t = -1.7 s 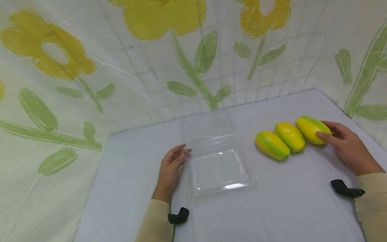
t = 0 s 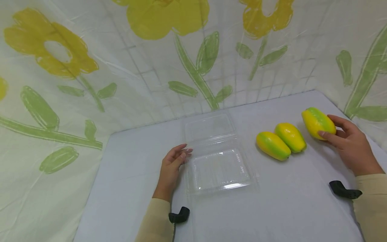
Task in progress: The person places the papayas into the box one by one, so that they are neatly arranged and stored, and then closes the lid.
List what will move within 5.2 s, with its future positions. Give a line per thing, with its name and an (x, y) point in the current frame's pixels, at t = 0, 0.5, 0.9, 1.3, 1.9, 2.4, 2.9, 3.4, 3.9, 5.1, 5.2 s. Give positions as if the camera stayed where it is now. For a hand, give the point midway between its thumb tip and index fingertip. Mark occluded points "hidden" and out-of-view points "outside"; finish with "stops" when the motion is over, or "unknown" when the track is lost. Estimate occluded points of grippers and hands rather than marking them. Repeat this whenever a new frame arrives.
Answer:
yellow-green papaya: (319, 124) (314, 120) (312, 115) (296, 115) (273, 122) (256, 132) (240, 142) (227, 150) (220, 154) (204, 162) (204, 164)
right hand: (321, 122) (316, 120) (315, 116) (300, 117) (277, 124) (259, 133) (244, 143) (229, 152) (221, 155) (203, 163) (203, 165)

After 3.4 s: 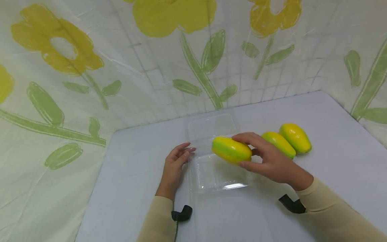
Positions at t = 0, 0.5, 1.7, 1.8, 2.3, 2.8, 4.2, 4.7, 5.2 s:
yellow-green papaya: (232, 150) (224, 153) (208, 161) stops
right hand: (234, 152) (225, 154) (206, 162) (207, 164) (211, 160) (214, 156) (212, 158) stops

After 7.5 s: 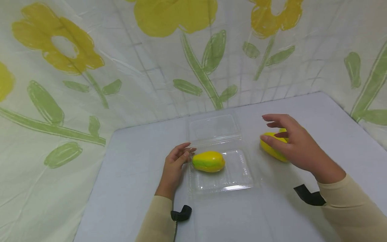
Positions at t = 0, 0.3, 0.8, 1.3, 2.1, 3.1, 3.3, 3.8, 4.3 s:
yellow-green papaya: (284, 131) (284, 131) (284, 131) (284, 131) (284, 131) (297, 137) stops
right hand: (260, 128) (271, 129) (285, 130) (300, 128) (303, 135) (301, 139) stops

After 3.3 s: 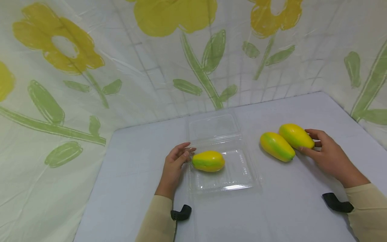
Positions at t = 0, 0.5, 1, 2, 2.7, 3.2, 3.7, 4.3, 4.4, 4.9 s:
yellow-green papaya: (296, 136) (296, 137) (297, 136) (298, 133) (297, 131) (294, 130) (293, 128) (284, 131) (282, 132) (271, 138)
right hand: (301, 138) (301, 138) (303, 137) (304, 135) (303, 134) (301, 134) (299, 133) (291, 136) (289, 136) (278, 142)

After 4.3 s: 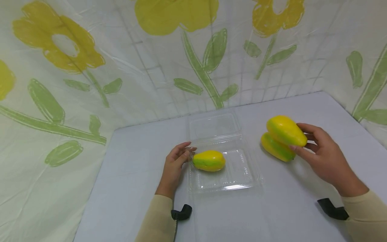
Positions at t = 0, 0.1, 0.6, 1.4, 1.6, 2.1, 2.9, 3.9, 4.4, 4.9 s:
yellow-green papaya: (287, 132) (285, 132) (273, 138) (257, 144) (252, 145) (240, 150) (224, 162) (211, 171) (209, 175) (210, 177)
right hand: (292, 136) (290, 136) (279, 142) (263, 149) (258, 150) (246, 154) (229, 164) (215, 173) (215, 176) (215, 177)

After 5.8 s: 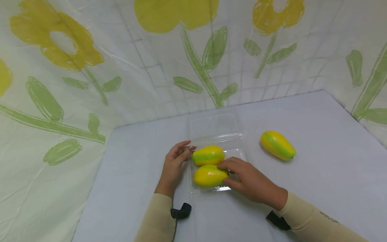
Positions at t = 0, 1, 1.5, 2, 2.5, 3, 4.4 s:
right hand: (217, 175) (216, 175) (218, 171) (225, 160) (236, 148) (247, 138) (265, 131)

